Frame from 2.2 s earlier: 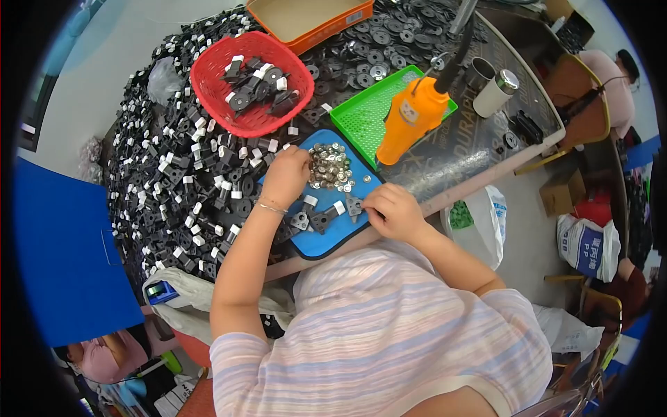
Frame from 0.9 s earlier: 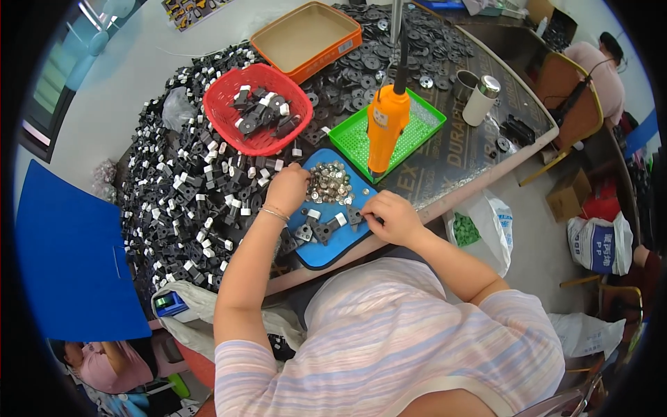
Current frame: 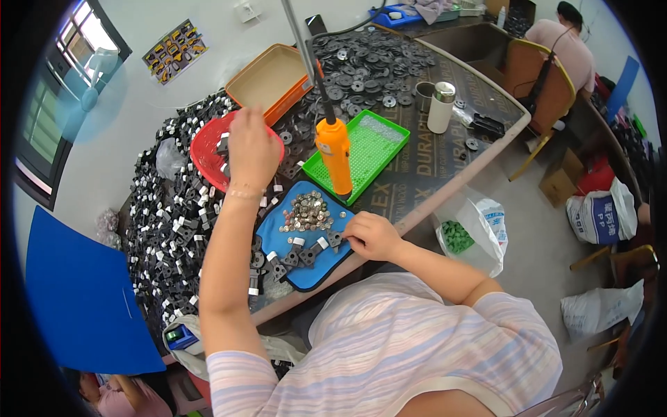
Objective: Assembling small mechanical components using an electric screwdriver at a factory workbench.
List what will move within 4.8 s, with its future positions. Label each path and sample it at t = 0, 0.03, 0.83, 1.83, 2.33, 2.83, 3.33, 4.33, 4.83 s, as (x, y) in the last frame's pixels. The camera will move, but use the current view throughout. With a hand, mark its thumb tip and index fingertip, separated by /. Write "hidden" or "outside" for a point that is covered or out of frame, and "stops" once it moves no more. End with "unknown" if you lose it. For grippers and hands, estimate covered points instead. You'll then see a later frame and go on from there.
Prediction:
left hand: (278, 141)/(277, 122) (279, 140)/(275, 121) (479, 303)/(468, 307) (466, 306)/(473, 297) (330, 349)/(331, 323) (268, 263)/(254, 241) (264, 249)/(264, 232) (247, 244)/(247, 232) (249, 211)/(248, 201)
right hand: (353, 239)/(349, 237) (355, 239)/(351, 238) (347, 307)/(340, 300) (342, 343)/(329, 336) (338, 356)/(324, 349) (370, 260)/(362, 259) (373, 230)/(369, 227) (370, 236)/(367, 233) (370, 235)/(367, 233)

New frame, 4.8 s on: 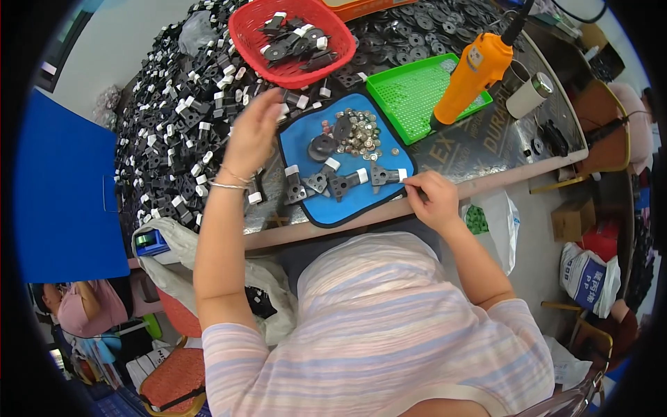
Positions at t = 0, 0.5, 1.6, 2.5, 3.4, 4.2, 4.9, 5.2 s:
black bracket with white tip: (346, 183) (346, 183) (346, 183) (346, 183) (360, 165) stops
black bracket with white tip: hidden hidden hidden hidden hidden (367, 209) (331, 213) (326, 207)
left hand: (279, 110)/(279, 98) (261, 142)/(255, 140) (249, 150)/(231, 124) (209, 146)/(205, 135) (377, 218)/(377, 206) (352, 227)/(361, 218) (324, 215)/(315, 207) (320, 214)/(301, 194)
right hand: (411, 186)/(409, 184) (409, 188)/(408, 186) (413, 190)/(410, 188) (401, 193)/(398, 185) (389, 189)/(376, 164) (402, 208)/(389, 200) (397, 191)/(404, 173) (360, 204)/(362, 184)

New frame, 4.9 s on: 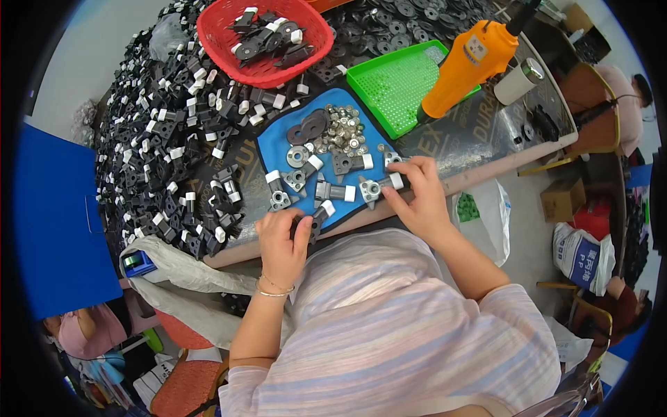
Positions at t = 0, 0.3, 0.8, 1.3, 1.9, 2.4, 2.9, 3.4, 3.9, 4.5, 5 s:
black bracket with white tip: (277, 194) (269, 188) (268, 189) (260, 177) (268, 182) (268, 182) (268, 181) (269, 182) (269, 182) (269, 182) (272, 187)
black bracket with white tip: (333, 192) (333, 192) (333, 182) (330, 182) (335, 187) (335, 187) (335, 187) (335, 187) (329, 195) (313, 208) (313, 208)
left hand: (311, 221)/(301, 214) (306, 221)/(284, 202) (314, 228)/(299, 210) (307, 194)/(304, 181) (291, 210)/(286, 203) (295, 209)/(291, 204) (295, 207)/(290, 204) (295, 208)/(290, 204) (293, 207)/(291, 203) (295, 207)/(291, 203) (286, 208)/(274, 195)
right hand: (386, 191)/(392, 171) (347, 207)/(348, 186) (351, 188)/(352, 182) (344, 188)/(346, 177) (344, 136)/(332, 136) (344, 139)/(336, 134) (344, 141)/(338, 131) (341, 139)/(339, 129) (340, 189)/(331, 180) (324, 187)/(313, 177) (309, 182)/(306, 175)

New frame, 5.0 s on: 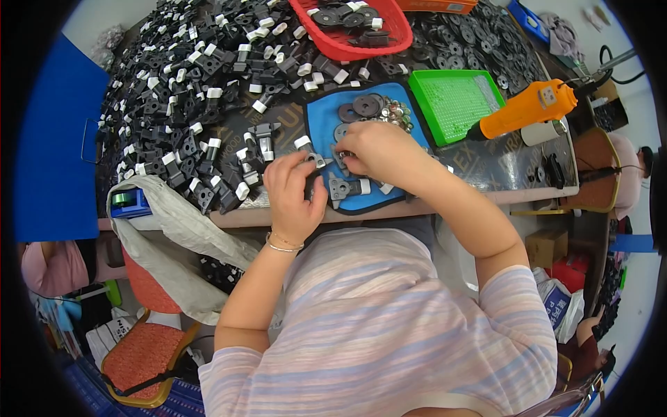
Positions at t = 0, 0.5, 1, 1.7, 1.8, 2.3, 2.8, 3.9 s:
left hand: (318, 181)/(312, 164) (315, 178)/(300, 149) unknown
right hand: (350, 162)/(348, 154) (322, 167)/(316, 156) (352, 195)/(341, 181) (316, 159)/(309, 142) (317, 157)/(308, 140) (317, 157)/(313, 140) (388, 153)/(387, 138) (324, 160)/(321, 154)

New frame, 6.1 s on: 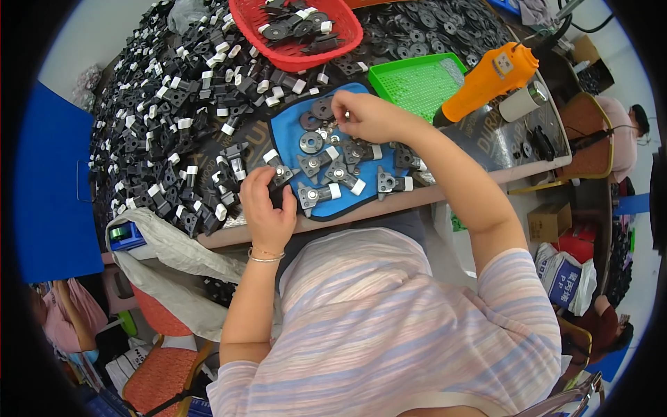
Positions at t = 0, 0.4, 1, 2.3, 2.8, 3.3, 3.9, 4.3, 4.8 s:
right hand: (346, 134)/(343, 122) (392, 182)/(391, 167) (390, 179)/(387, 160) (368, 131)/(368, 127) (367, 126)/(365, 124) (362, 124)/(362, 119) (410, 156)/(418, 146) (421, 158)/(427, 146) (420, 164)/(424, 161)

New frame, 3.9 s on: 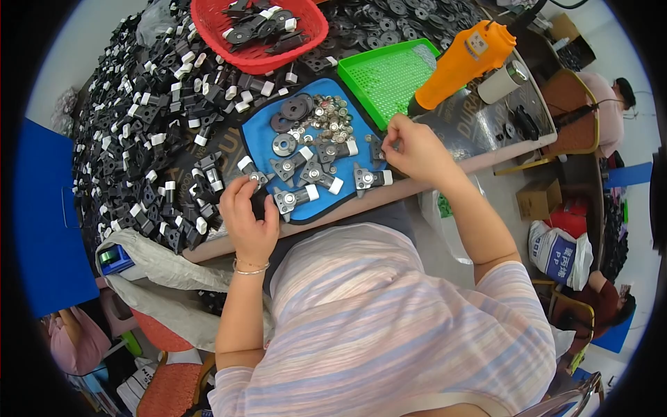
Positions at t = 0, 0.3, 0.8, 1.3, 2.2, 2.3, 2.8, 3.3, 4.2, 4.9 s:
dark round disc with hole: (295, 108) (295, 108) (295, 108) (295, 108) (295, 108) (295, 108) (295, 108) (297, 108) hidden (333, 147)
small silver metal cap: hidden (402, 142) (397, 144) (393, 146) (380, 151) (380, 151) hidden hidden hidden hidden
right hand: (388, 150)/(396, 138) (400, 150)/(405, 138) (399, 157)/(403, 153) (405, 157)/(409, 151) (393, 158)/(390, 140) (395, 158)/(392, 140) (314, 123)/(310, 99) (298, 124)/(305, 93) (302, 123)/(313, 94) (347, 161)/(328, 130)

